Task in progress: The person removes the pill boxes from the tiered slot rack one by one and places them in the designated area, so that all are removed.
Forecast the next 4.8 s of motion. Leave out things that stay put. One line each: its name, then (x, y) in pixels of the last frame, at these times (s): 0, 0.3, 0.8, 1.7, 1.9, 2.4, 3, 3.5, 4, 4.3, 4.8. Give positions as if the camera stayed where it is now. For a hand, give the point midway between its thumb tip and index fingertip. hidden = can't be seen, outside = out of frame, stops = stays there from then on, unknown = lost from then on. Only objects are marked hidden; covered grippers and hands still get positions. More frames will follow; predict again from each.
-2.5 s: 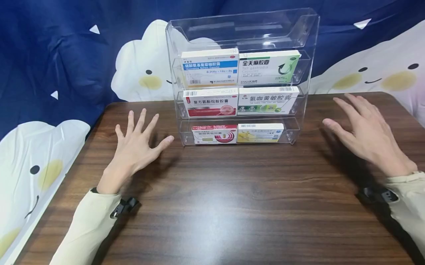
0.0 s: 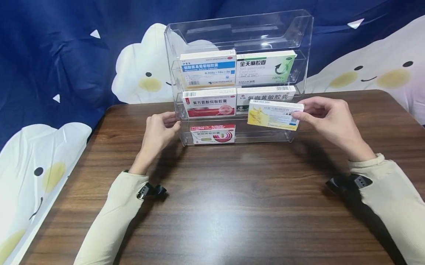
yellow and white pill box: (274, 116) (279, 117) (274, 129) (261, 154) (260, 154) stops
right hand: (300, 112) (305, 114) (299, 125) (283, 147) (282, 147) (282, 143) (276, 127) (245, 128) (237, 130) (237, 128) (241, 123)

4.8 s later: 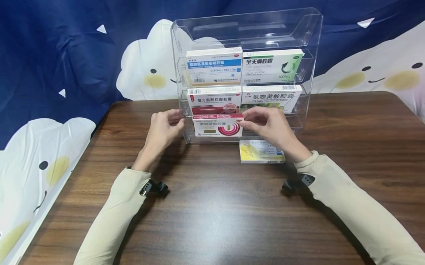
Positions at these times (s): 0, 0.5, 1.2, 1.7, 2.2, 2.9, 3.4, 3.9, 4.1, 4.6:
small white pill box with magenta rings: (218, 126) (217, 148) (216, 155) (216, 155) (219, 152) stops
white pill box with green cartoon strip: (270, 99) (270, 99) (270, 99) (270, 99) (270, 99) (270, 99) (270, 99) (274, 94) (281, 88) (290, 104)
right hand: (246, 122) (242, 141) (240, 144) (231, 165) (236, 160) (282, 93) (294, 90) (299, 90) (311, 83) (321, 98)

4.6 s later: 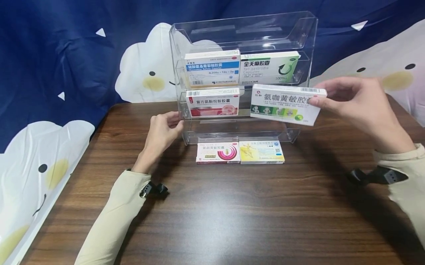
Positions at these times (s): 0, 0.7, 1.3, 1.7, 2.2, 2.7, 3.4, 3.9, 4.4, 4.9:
white pill box with green cartoon strip: (287, 105) (279, 159) (273, 176) stops
red and white pill box: (213, 102) (213, 102) (213, 102) (213, 102) (213, 102) (213, 102) (213, 102) (214, 99) (223, 98) (223, 130)
right hand: (317, 99) (304, 148) (295, 164) (294, 161) (275, 186) (269, 150) (240, 99) (243, 96) (254, 98) (254, 128)

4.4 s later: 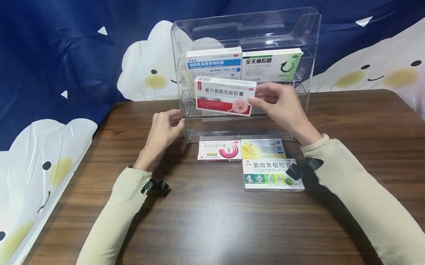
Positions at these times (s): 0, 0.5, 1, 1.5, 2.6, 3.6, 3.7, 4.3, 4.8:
red and white pill box: (225, 96) (225, 129) (219, 153) (213, 174) (213, 179) (217, 175) stops
right hand: (256, 96) (256, 126) (248, 147) (238, 162) (222, 189) (226, 183) (226, 183) (227, 181) (233, 163)

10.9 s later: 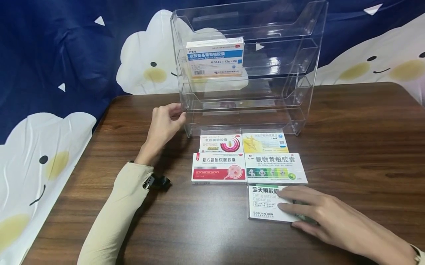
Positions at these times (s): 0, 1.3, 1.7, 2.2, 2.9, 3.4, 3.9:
right hand: (290, 217) (289, 214) (285, 213) (282, 207) (269, 87) (255, 51) unknown

